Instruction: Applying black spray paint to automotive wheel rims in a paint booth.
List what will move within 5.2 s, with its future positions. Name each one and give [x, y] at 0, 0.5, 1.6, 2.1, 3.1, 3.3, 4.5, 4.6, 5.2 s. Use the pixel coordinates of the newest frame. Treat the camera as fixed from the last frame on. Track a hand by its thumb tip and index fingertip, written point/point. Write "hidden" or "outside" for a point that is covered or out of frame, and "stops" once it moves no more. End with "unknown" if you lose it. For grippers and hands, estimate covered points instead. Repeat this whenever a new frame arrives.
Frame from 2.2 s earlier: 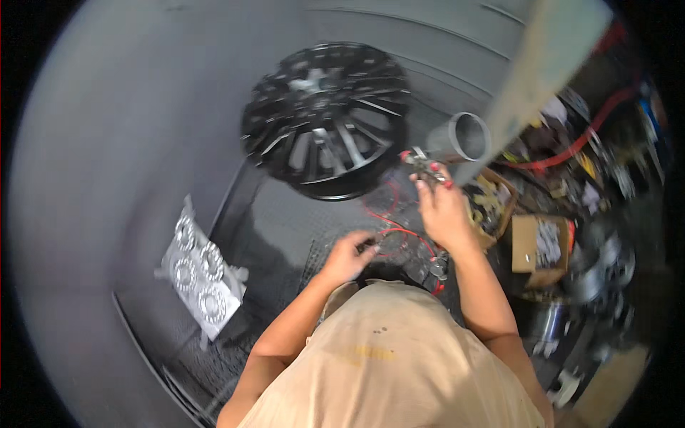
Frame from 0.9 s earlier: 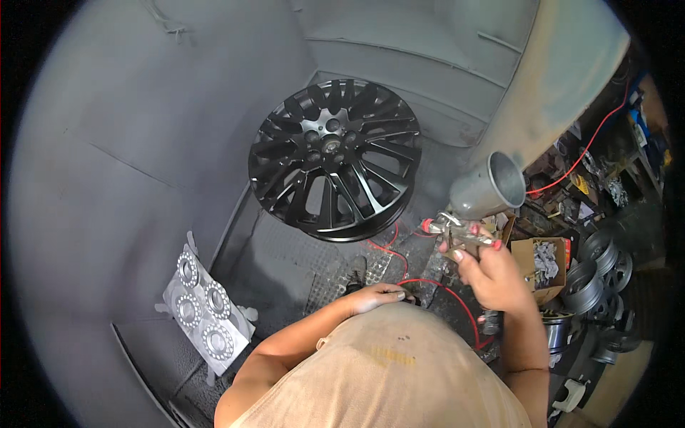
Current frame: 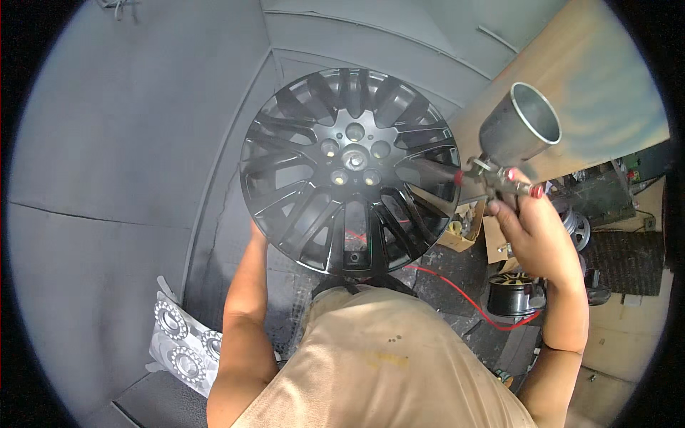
metal spray gun with paint cup and red hose: [497, 171] [485, 149] [472, 184] [458, 137] [436, 164] [446, 158] [440, 136] [450, 140] [448, 145]
left hand: [268, 205]/[276, 199] [305, 256]/[307, 254] [346, 271]/[347, 266] [343, 270]/[344, 266] [273, 232]/[283, 226] [280, 234]/[286, 231] [335, 273]/[340, 273] [326, 268]/[331, 268] [322, 259]/[330, 258]
right hand: [499, 203]/[499, 183] [488, 180]/[487, 164] [476, 214]/[468, 200] [459, 167]/[457, 147] [442, 197]/[441, 179] [449, 189]/[446, 170] [443, 158]/[442, 146] [451, 164]/[452, 151] [450, 173]/[451, 154]

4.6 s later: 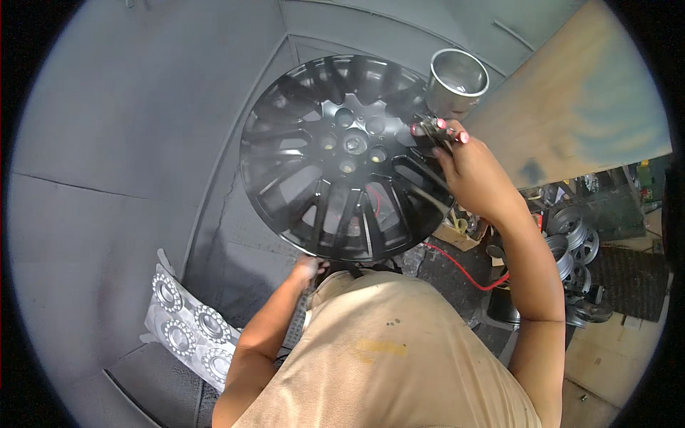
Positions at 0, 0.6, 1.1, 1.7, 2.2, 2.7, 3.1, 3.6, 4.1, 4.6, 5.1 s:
metal spray gun with paint cup and red hose: [440, 125] [437, 129] [398, 134] [413, 148] [471, 128] [484, 232] [475, 250] [485, 182] [358, 62] [334, 61] [330, 60]
left hand: [321, 253]/[325, 254] [317, 244]/[325, 243] [335, 233]/[344, 233] [354, 247]/[360, 249] [359, 260]/[362, 260] [381, 282]/[386, 272] [385, 302]/[381, 291] [349, 292]/[342, 285] [282, 233]/[287, 228] [276, 210]/[281, 205] [280, 217]/[288, 217]
right hand: [440, 150]/[442, 137] [437, 159]/[440, 140] [401, 164]/[405, 144] [422, 174]/[409, 158] [466, 155]/[469, 146] [473, 256]/[468, 245] [472, 266]/[467, 262] [489, 210]/[476, 204] [357, 91]/[384, 106] [332, 81]/[347, 84] [331, 78]/[332, 69]

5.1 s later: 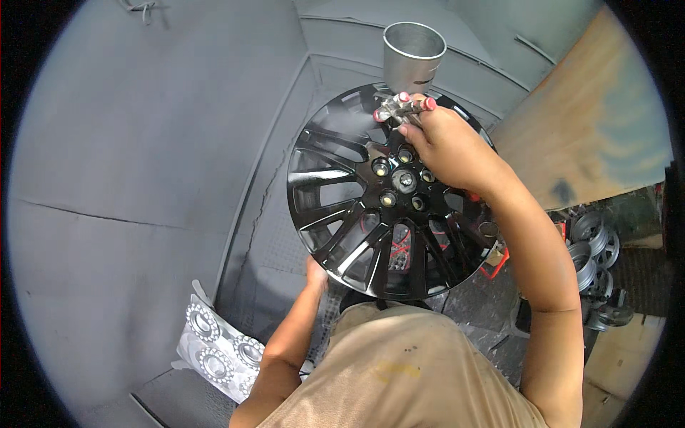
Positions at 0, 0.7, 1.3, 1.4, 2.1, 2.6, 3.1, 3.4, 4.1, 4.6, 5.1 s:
metal spray gun with paint cup and red hose: [401, 103] [382, 104] [387, 103] [387, 100] [384, 101] [387, 102] [385, 101] [405, 97] [376, 133] [382, 121] [377, 114]
left hand: [324, 247]/[331, 246] [343, 263]/[347, 262] [348, 273]/[356, 271] [352, 273]/[361, 272] [353, 257]/[360, 254] [333, 259]/[339, 255] [354, 272]/[352, 263] [360, 270]/[357, 262] [379, 267]/[377, 260] [355, 267]/[355, 262] [334, 257]/[338, 252]
right hand: [405, 124]/[402, 112] [390, 128]/[387, 119] [392, 126]/[397, 119] [392, 121]/[398, 112] [390, 125]/[396, 121] [391, 122]/[391, 111] [390, 121]/[392, 112] [407, 117]/[409, 106] [384, 156]/[383, 144] [389, 142]/[389, 129] [384, 136]/[383, 129]

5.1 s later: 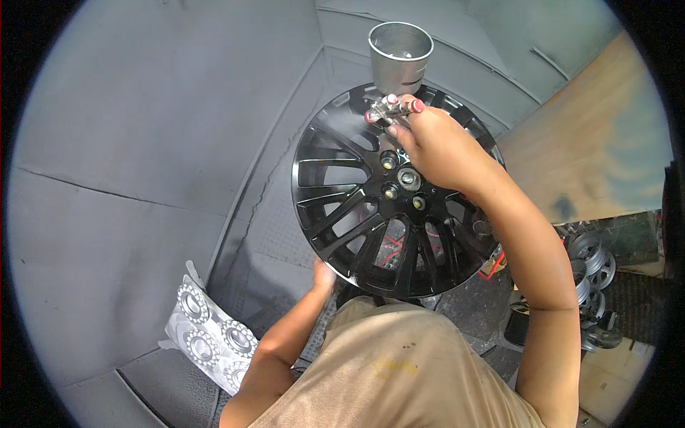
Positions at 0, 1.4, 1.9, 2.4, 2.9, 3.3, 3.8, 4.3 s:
metal spray gun with paint cup and red hose: [392, 106] [387, 105] [396, 95] [401, 93] [404, 86] [390, 90] [400, 85] [394, 89]
left hand: [332, 248]/[337, 245] [374, 290]/[376, 286] [334, 250]/[340, 249] [353, 263]/[360, 264] [364, 271]/[368, 266] [325, 248]/[330, 244] [345, 260]/[351, 258] [364, 275]/[365, 267]
right hand: [397, 128]/[396, 122] [392, 126]/[401, 124] [398, 118]/[407, 115] [401, 112]/[409, 106] [404, 106]/[411, 98] [390, 111]/[401, 112] [400, 107]/[414, 108] [394, 113]/[411, 119]

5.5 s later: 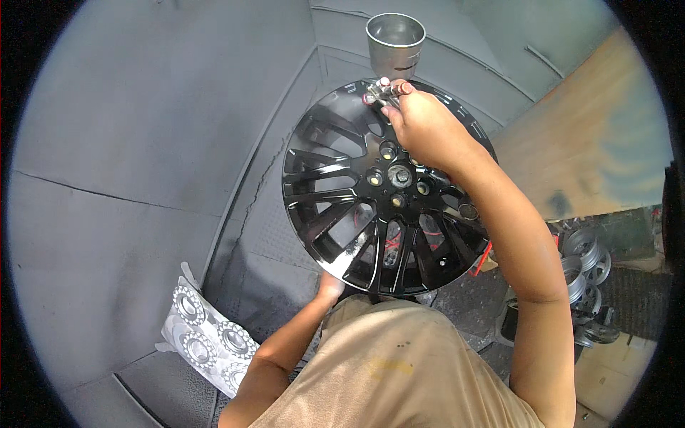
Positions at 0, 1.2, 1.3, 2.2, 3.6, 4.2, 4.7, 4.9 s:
metal spray gun with paint cup and red hose: [386, 88] [553, 176] [556, 193] [554, 234] [541, 253] [537, 265] [551, 244] [548, 243]
black multi-spoke wheel rim: [395, 182] [386, 176] [388, 176] [373, 160] [381, 166] [382, 162] [371, 159] [386, 165]
left hand: [346, 260]/[346, 254] [317, 209]/[324, 204] [331, 234]/[336, 228] [329, 255]/[337, 254] [415, 304]/[408, 302] [397, 283]/[395, 275] [326, 246]/[334, 246] [399, 267]/[407, 272]
right hand: [388, 108]/[397, 102] [550, 191]/[550, 184] [552, 210]/[553, 204] [551, 249]/[550, 240] [539, 264]/[534, 258] [534, 280]/[531, 269] [549, 255]/[544, 250] [544, 255]/[543, 247]

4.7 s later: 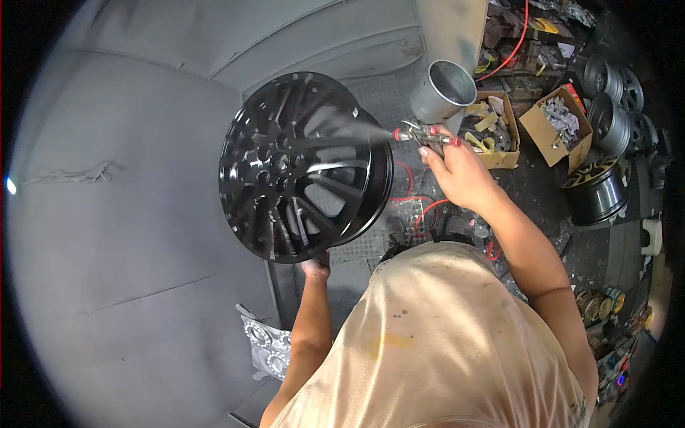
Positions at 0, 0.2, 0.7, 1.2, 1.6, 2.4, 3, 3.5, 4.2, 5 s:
metal spray gun with paint cup and red hose: [427, 132] [419, 136] [416, 146] [410, 152] [405, 163] [395, 187] [384, 195] [381, 181] [364, 136] [363, 140]
left hand: [306, 247]/[314, 243] [365, 232]/[376, 232] [364, 236]/[370, 234] [367, 233]/[371, 231] [365, 232]/[370, 231] [368, 235]/[372, 234] [366, 235]/[372, 234] [344, 242]/[352, 242] [354, 242]/[363, 241] [372, 245]/[378, 242]
right hand: [427, 149]/[427, 145] [420, 154]/[420, 142] [418, 164]/[417, 156] [410, 171]/[411, 160] [406, 183]/[409, 176] [396, 206]/[399, 200] [385, 215]/[385, 204] [384, 203]/[381, 200] [369, 157]/[363, 143] [367, 158]/[365, 147]

